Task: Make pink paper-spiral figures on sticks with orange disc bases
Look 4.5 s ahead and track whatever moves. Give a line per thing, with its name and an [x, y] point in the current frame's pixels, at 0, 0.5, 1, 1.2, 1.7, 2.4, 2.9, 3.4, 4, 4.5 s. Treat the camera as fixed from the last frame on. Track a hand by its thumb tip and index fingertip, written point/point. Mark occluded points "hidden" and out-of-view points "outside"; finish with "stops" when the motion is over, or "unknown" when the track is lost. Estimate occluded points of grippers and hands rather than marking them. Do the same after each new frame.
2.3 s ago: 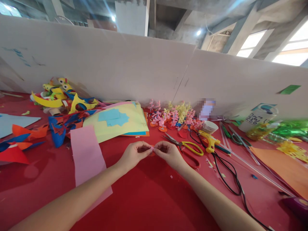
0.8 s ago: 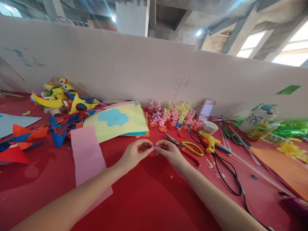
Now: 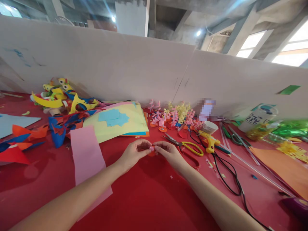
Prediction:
small pink paper spiral: [153, 148] [152, 149] [152, 149] [152, 150] [155, 150] [159, 156] [157, 152] [155, 152] stops
yellow hot glue gun: [210, 140] [210, 140] [210, 140] [210, 140] [210, 140] [210, 140] [210, 140] [199, 145] [179, 156] [176, 155]
left hand: [154, 150]/[152, 147] [153, 151]/[153, 149] [152, 150]/[152, 149] [150, 150]/[152, 150] [154, 151]/[156, 151] [159, 159]/[160, 158] [156, 155]/[156, 153] [156, 154]/[154, 152] [154, 152]/[154, 145] [154, 153]/[154, 145]
right hand: [154, 147]/[153, 146] [153, 148]/[156, 148] [154, 148]/[156, 148] [153, 148]/[155, 149] [156, 149]/[157, 148] [184, 158]/[182, 159] [239, 171]/[235, 171] unknown

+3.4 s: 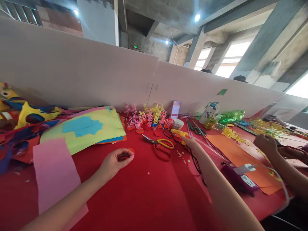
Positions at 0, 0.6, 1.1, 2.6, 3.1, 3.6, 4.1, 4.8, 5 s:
yellow hot glue gun: [170, 142] [152, 155] [149, 154] [147, 154] [154, 150] [182, 142] [169, 139] stops
left hand: [132, 158]/[132, 157] [131, 157]/[131, 150] [131, 157]/[131, 150] [131, 158]/[131, 151] [130, 158]/[131, 152] [130, 158]/[130, 156] [132, 160]/[132, 154] [135, 163]/[135, 155] [134, 162]/[136, 155]

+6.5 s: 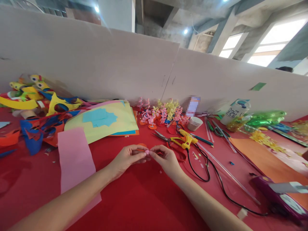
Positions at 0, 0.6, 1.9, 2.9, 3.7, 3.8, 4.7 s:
small pink paper spiral: [147, 152] [147, 153] hidden hidden [149, 140] stops
small light blue paper rectangle: hidden hidden [99, 121] [105, 120] [123, 148] [123, 148] [118, 146]
left hand: [147, 154]/[148, 151] [148, 157]/[148, 152] [98, 134]/[100, 129] [106, 129]/[113, 126] [128, 152]/[130, 152] stops
right hand: [149, 152]/[149, 153] [149, 153]/[149, 153] [155, 146]/[153, 146] [151, 138]/[148, 148] [134, 154]/[137, 155] [134, 154]/[137, 155] [133, 155]/[133, 157]

